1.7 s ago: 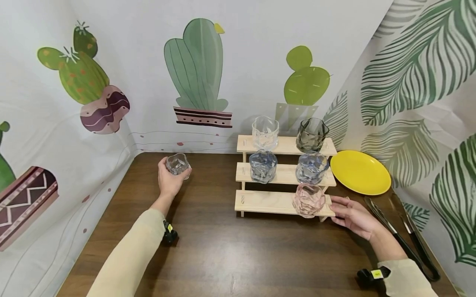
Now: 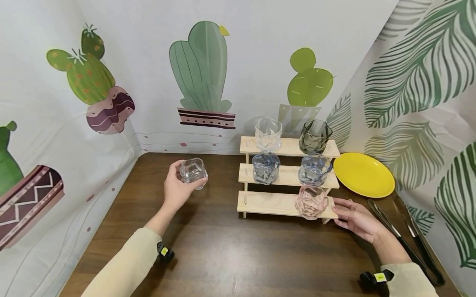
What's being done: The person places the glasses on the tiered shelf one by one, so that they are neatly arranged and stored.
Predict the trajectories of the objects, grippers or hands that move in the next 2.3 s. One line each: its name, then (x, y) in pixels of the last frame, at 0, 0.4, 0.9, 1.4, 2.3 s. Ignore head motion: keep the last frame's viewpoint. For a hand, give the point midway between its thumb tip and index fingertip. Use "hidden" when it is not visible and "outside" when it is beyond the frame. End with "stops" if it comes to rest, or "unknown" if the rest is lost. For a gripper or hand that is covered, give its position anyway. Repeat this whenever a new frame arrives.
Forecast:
clear faceted glass: (193, 172) (208, 183) (232, 194) (256, 199) (263, 199)
left hand: (195, 170) (210, 181) (235, 194) (259, 199) (266, 198)

